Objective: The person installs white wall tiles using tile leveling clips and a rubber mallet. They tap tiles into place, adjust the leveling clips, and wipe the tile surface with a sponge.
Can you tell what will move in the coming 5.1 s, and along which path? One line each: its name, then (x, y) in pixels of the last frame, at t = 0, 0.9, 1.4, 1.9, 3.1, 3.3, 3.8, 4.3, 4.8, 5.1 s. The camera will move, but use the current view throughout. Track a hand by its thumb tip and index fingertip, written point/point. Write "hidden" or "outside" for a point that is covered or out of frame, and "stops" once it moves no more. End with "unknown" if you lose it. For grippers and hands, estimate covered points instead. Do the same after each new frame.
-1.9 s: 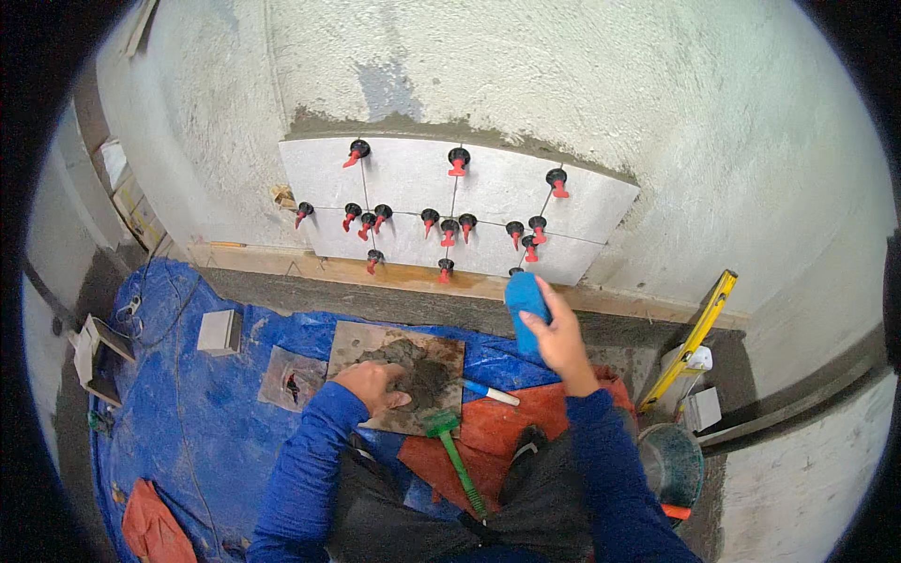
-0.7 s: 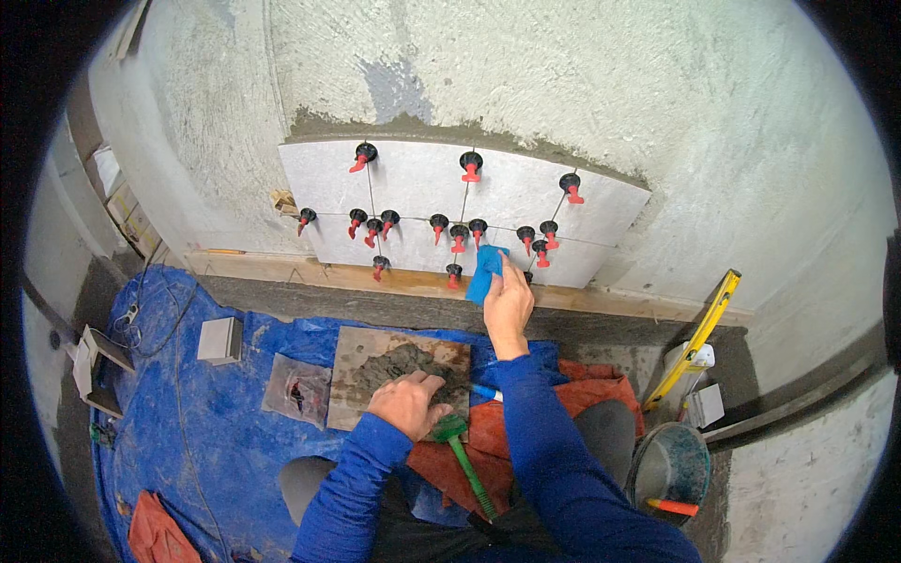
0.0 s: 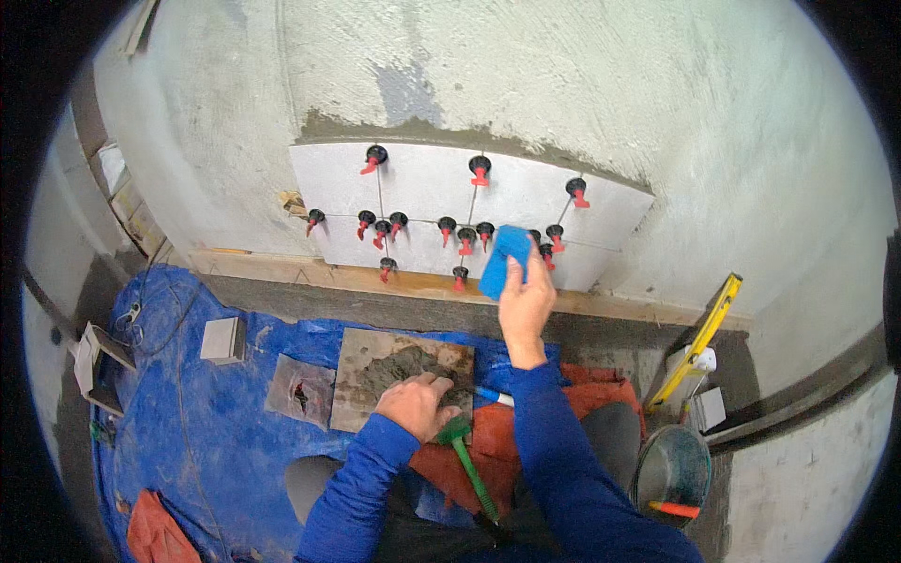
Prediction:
blue sponge: (504, 260) (433, 309) (456, 328) (455, 250) (456, 315) (468, 316) (502, 257) (484, 221) (480, 216) (488, 212)
left hand: (457, 413)/(448, 385) (416, 314)/(419, 300) (448, 311)/(420, 300) (455, 218)/(439, 213) (446, 287)/(425, 280) (466, 309)/(446, 304) (425, 283)/(428, 271) (363, 330)/(373, 316) (357, 330)/(367, 315) (352, 333)/(361, 318)
right hand: (518, 258)/(534, 238) (448, 327)/(455, 283) (479, 322)/(472, 293) (519, 329)/(526, 294) (502, 345)/(510, 296) (484, 360)/(482, 298) (508, 279)/(500, 226) (500, 233)/(480, 202) (493, 220)/(478, 202) (505, 216)/(489, 198)

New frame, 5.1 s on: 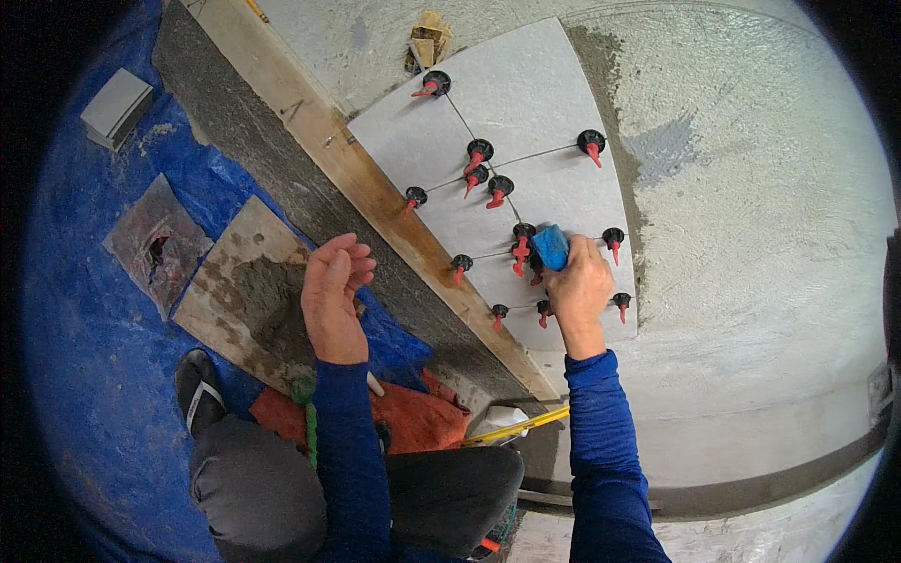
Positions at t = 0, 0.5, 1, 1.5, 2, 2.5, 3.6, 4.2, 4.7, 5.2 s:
blue sponge: (550, 248) (566, 285) (475, 257) (489, 334) (522, 213) (546, 215) (508, 175) (494, 166) (483, 260) (468, 180)
left hand: (334, 255)/(346, 235) (329, 260)/(340, 243) (323, 263)/(334, 246) (324, 262)/(335, 246) (322, 261)/(333, 245) (315, 260)/(326, 243) (320, 260)/(330, 246) (306, 257)/(316, 242) (450, 291)/(433, 248) (473, 194)/(465, 139)
right hand: (557, 263)/(567, 243) (538, 289)/(569, 273) (493, 246)/(487, 245) (511, 320)/(518, 322) (528, 231)/(538, 202) (562, 231)/(563, 210) (529, 200)/(523, 164) (522, 175)/(522, 160) (461, 282)/(517, 244) (427, 387)/(445, 337)

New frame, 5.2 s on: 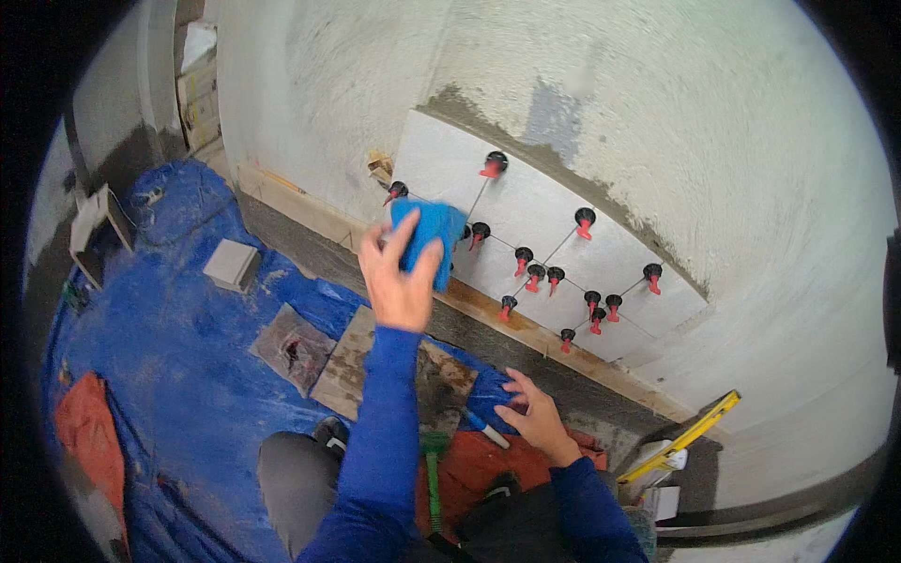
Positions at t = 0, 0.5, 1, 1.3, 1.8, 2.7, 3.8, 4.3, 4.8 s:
blue sponge: (428, 239) (408, 197) (339, 268) (337, 273) (346, 274) (307, 251) (294, 248) (394, 266) (431, 206)
small thin white stick: hidden hidden hidden hidden hidden hidden (497, 216) (434, 257) (497, 376)
left hand: (435, 247)/(413, 216) (403, 196)/(393, 180) (309, 253)/(332, 251) (302, 262)/(327, 253) (308, 267)/(338, 254) (264, 252)/(297, 230) (253, 253)/(285, 230) (364, 252)/(387, 256) (434, 203)/(410, 184)
right hand: (496, 412)/(506, 368) (528, 408)/(531, 385) (489, 438)/(487, 443) (478, 444)/(477, 448) (481, 446)/(482, 443) (476, 242)/(480, 245) (494, 200)/(494, 203) (452, 263)/(453, 251) (508, 386)/(506, 379)

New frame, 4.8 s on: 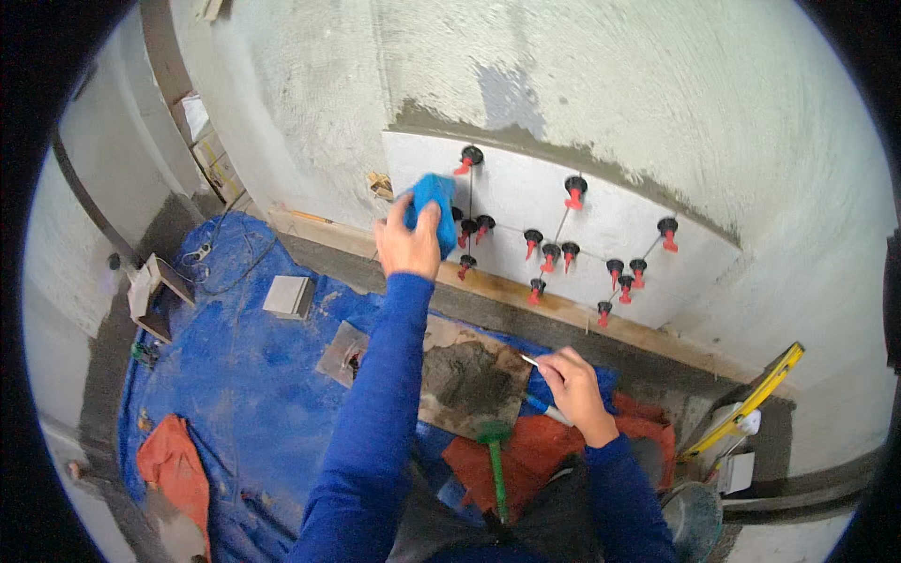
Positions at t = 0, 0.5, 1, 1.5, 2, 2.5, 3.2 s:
blue sponge: (434, 211) (464, 218) (337, 270) (352, 265) (440, 278) (500, 250) (503, 270)
small thin white stick: (531, 360) (541, 367) (546, 360) (461, 302) (522, 359) (540, 380) (549, 379)
left hand: (433, 208)/(410, 196) (475, 210)/(465, 198) (314, 272)/(334, 254) (320, 262)/(344, 251) (428, 272)/(427, 262) (492, 241)/(482, 238) (483, 249)/(511, 247)
right hand: (543, 369)/(541, 362) (554, 374)/(553, 368) (551, 373)/(548, 369) (467, 318)/(466, 317) (530, 374)/(532, 370) (549, 392)/(551, 387) (558, 391)/(559, 388)

